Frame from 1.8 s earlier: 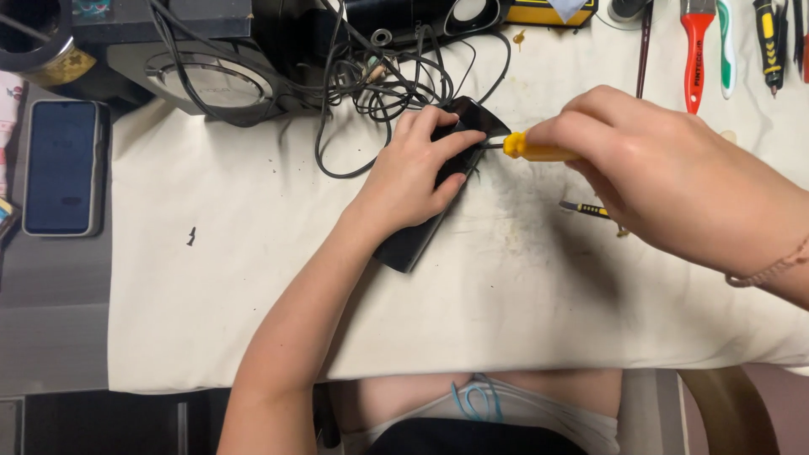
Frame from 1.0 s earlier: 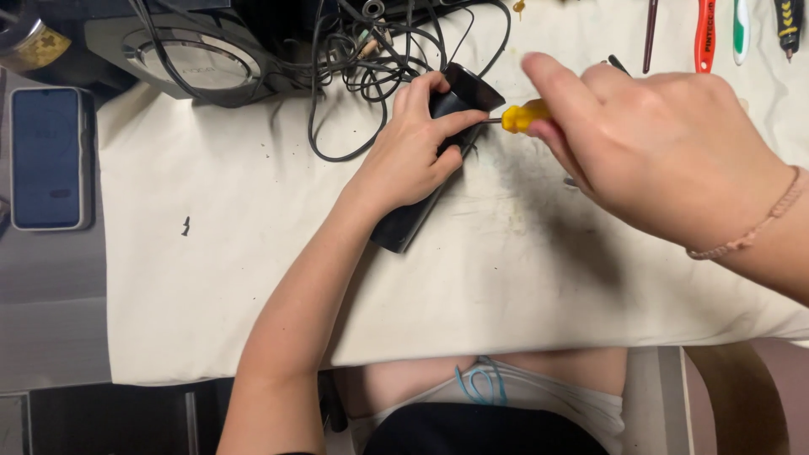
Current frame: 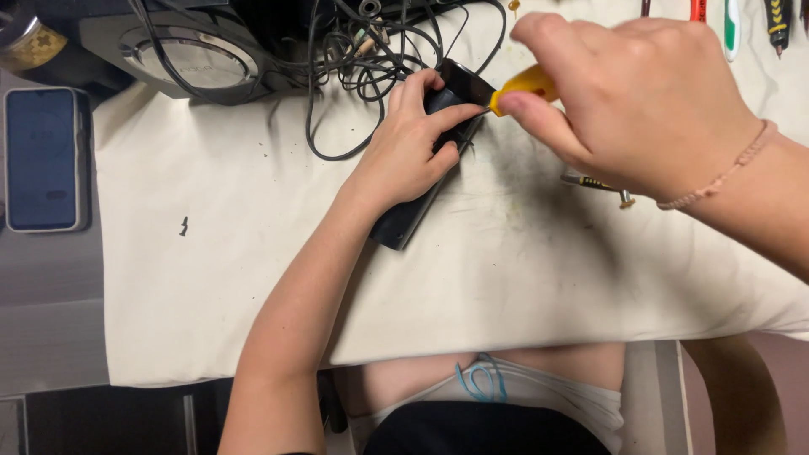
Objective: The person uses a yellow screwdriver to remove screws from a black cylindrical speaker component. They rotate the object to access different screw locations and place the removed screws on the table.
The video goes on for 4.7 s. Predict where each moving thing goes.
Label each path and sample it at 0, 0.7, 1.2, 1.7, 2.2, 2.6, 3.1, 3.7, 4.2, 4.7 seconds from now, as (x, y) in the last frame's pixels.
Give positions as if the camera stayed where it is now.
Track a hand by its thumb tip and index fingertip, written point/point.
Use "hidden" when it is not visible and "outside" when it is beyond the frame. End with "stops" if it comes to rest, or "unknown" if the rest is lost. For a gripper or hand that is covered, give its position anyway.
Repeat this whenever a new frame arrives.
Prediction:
yellow screwdriver: (521, 91) (526, 98) (590, 112) (690, 213) (746, 156) (688, 141) (583, 156) (556, 145) stops
black cylindrical speaker: (429, 159) (431, 159) (434, 159) (433, 167) (429, 144) (445, 170) (428, 200) (425, 202) (422, 218) (444, 220)
left hand: (447, 145)/(479, 108) (454, 146)/(461, 102) (469, 153)/(422, 100) (449, 145)/(465, 103) (502, 149)/(469, 103) (381, 180)/(381, 92) (392, 176)/(431, 111) (396, 171)/(429, 111) (406, 163)/(437, 143) (435, 155)/(460, 153)
right hand: (517, 112)/(544, 49) (536, 112)/(550, 66) (627, 123)/(633, 93) (729, 224)/(741, 188) outside/(808, 157) (772, 192)/(747, 140) (654, 166)/(634, 136) (597, 142)/(576, 146) (564, 160)/(562, 134) (564, 152)/(552, 102)

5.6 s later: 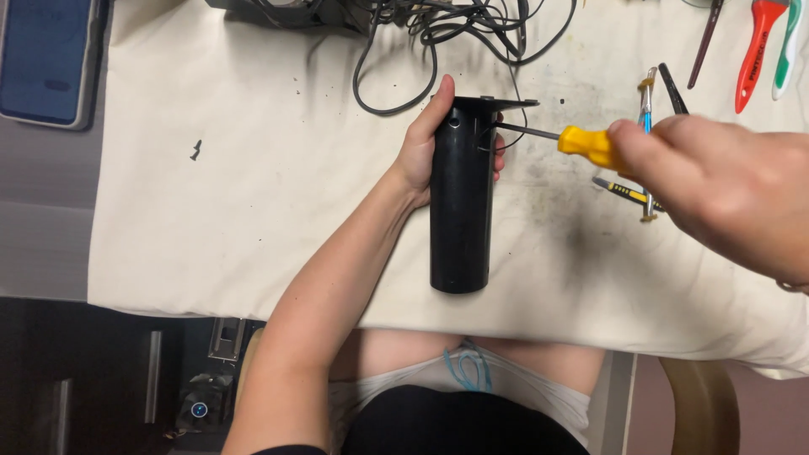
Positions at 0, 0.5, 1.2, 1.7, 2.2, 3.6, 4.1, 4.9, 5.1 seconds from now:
yellow screwdriver: (592, 144) (598, 137) (596, 129) (603, 122) (605, 105) (603, 123) (590, 117) (683, 168) (679, 201)
black cylindrical speaker: (464, 193) (465, 198) (464, 199) (468, 194) (466, 190) (473, 192) (471, 192) (447, 161) (439, 164)
left hand: (444, 77)/(500, 128) (445, 81)/(500, 122) (450, 86)/(502, 127) (439, 84)/(502, 112) (436, 82)/(500, 115) (441, 85)/(501, 112) (434, 84)/(499, 109) (523, 116)/(471, 64) (515, 119)/(452, 80)
right hand: (629, 167)/(625, 129) (655, 121)/(642, 88) (626, 133)/(614, 108) (667, 81)/(688, 58) (651, 131)/(676, 65) (648, 103)/(667, 102) (621, 111)/(643, 93) (722, 182)/(738, 159) (718, 220)/(732, 202)

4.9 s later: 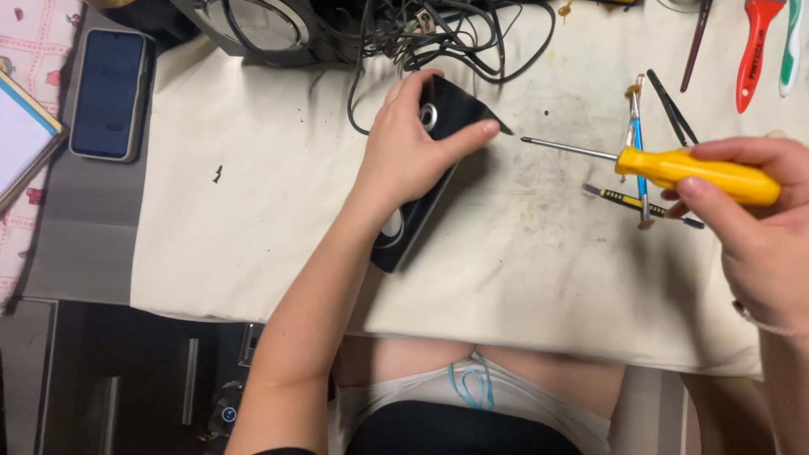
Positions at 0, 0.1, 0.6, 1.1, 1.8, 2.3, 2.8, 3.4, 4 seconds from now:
yellow screwdriver: (648, 166) (657, 200) (716, 221) (664, 231) (503, 232) (511, 227) (499, 222) (487, 253) (530, 273)
black cylindrical speaker: (420, 171) (417, 174) (422, 154) (464, 191) (460, 184) (462, 173) (462, 170) (456, 167) (460, 184)
left hand: (481, 125)/(438, 82) (482, 129)/(427, 97) (458, 117)/(421, 57) (402, 244)/(388, 200) (402, 239)/(380, 185) (406, 232)/(377, 180) (399, 233)/(378, 179) (411, 239)/(384, 204) (456, 284)/(428, 199)
right hand: (687, 178)/(702, 153) (696, 217)/(711, 198) (759, 241)/(790, 226) (720, 251)/(771, 222) (525, 255)/(581, 243) (560, 236)/(573, 215) (529, 241)/(548, 204) (548, 302)/(530, 247) (563, 282)/(545, 271)

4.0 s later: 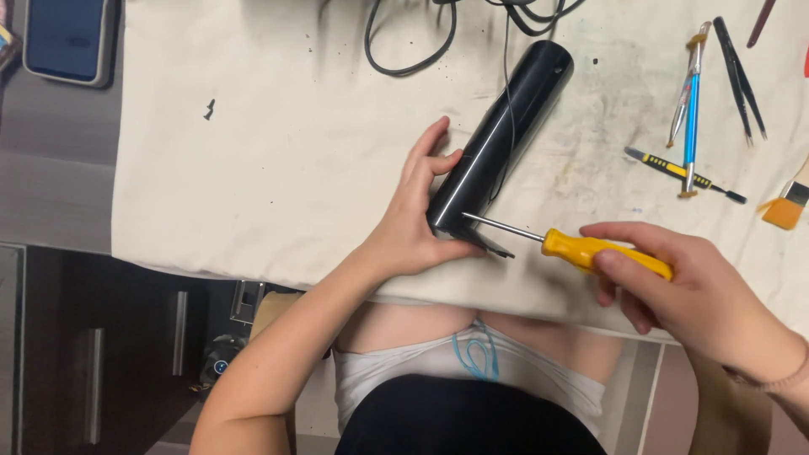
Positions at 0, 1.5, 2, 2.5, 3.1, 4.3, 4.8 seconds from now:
yellow screwdriver: (565, 246) (543, 257) (538, 250) (545, 239) (556, 220) (534, 226) (531, 239)
black cylindrical speaker: (501, 142) (501, 132) (498, 135) (500, 133) (493, 141) (490, 119) (487, 123)
left hand: (485, 255)/(462, 157) (487, 244)/(475, 138) (484, 244)/(474, 137) (472, 211)/(478, 216) (476, 254)/(435, 161) (462, 222)/(454, 148) (462, 225)/(454, 152)
right hand: (604, 259)/(580, 244) (568, 295)/(569, 244) (563, 275)/(541, 248) (538, 283)/(550, 211) (599, 227)/(604, 219) (605, 199)/(553, 224) (533, 239)/(572, 235)

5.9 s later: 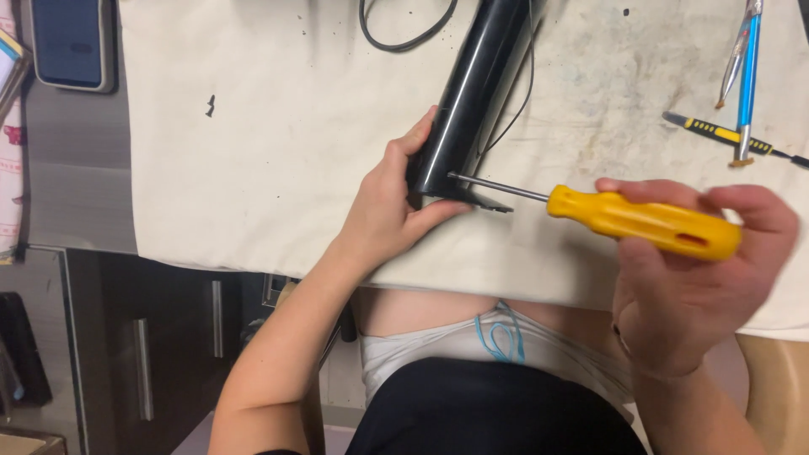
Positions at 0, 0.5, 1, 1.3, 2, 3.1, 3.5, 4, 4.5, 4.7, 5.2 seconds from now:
yellow screwdriver: (589, 210) (730, 242) (801, 270) (766, 219) (704, 154) (669, 152) (676, 135) (641, 119) (647, 127) (668, 113) (631, 89)
black cylindrical speaker: (480, 82) (475, 113) (505, 133) (506, 155) (499, 151) (520, 148) (518, 142) (510, 139) stops
left hand: (467, 210)/(429, 123) (460, 200)/(479, 169) (577, 164)/(505, 96) (548, 179)/(529, 82) (545, 170)/(530, 69) (543, 163)/(558, 20) (577, 146)/(539, 8) (595, 93)/(602, 85) (596, 88)/(585, 88) (598, 88)/(593, 84) (582, 78)/(580, 70)
right hand: (639, 236)/(716, 202) outside outside outside (778, 177)/(778, 175) (730, 176)/(691, 161) (661, 181)/(676, 142) (638, 140)/(669, 97) (668, 156)/(725, 214) (681, 154)/(728, 163) (650, 162)/(736, 173)

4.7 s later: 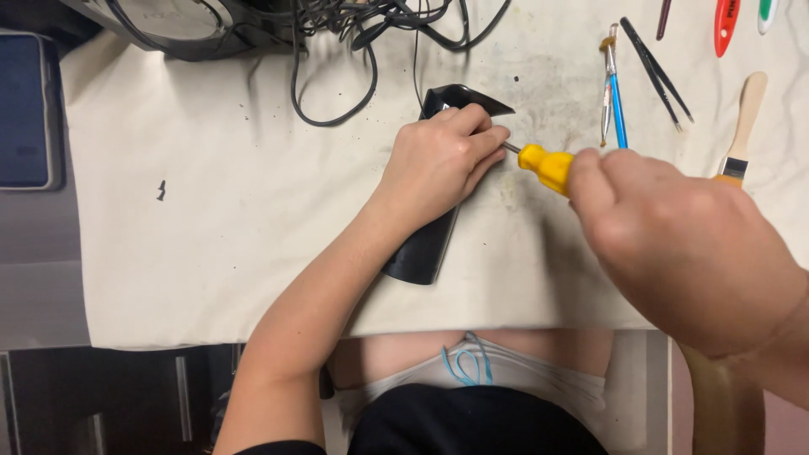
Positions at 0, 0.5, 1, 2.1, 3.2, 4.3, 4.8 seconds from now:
yellow screwdriver: (549, 166) (521, 147) (538, 150) (530, 145) (495, 143) (655, 190) (725, 272)
black cylindrical speaker: (440, 187) (438, 188) (436, 188) (436, 189) (437, 186) (435, 186) (435, 134)
left hand: (501, 145)/(497, 141) (488, 137)/(486, 130) (474, 149)/(490, 126) (487, 137)/(487, 133) (480, 134)/(480, 130) (468, 204)/(389, 174) (406, 131)/(438, 92)
right hand: (565, 197)/(600, 200) (547, 203)/(612, 205) (601, 169)/(616, 148) (585, 174)/(559, 154) (548, 190)/(509, 154) (681, 213)/(677, 172) (782, 312)/(782, 278)

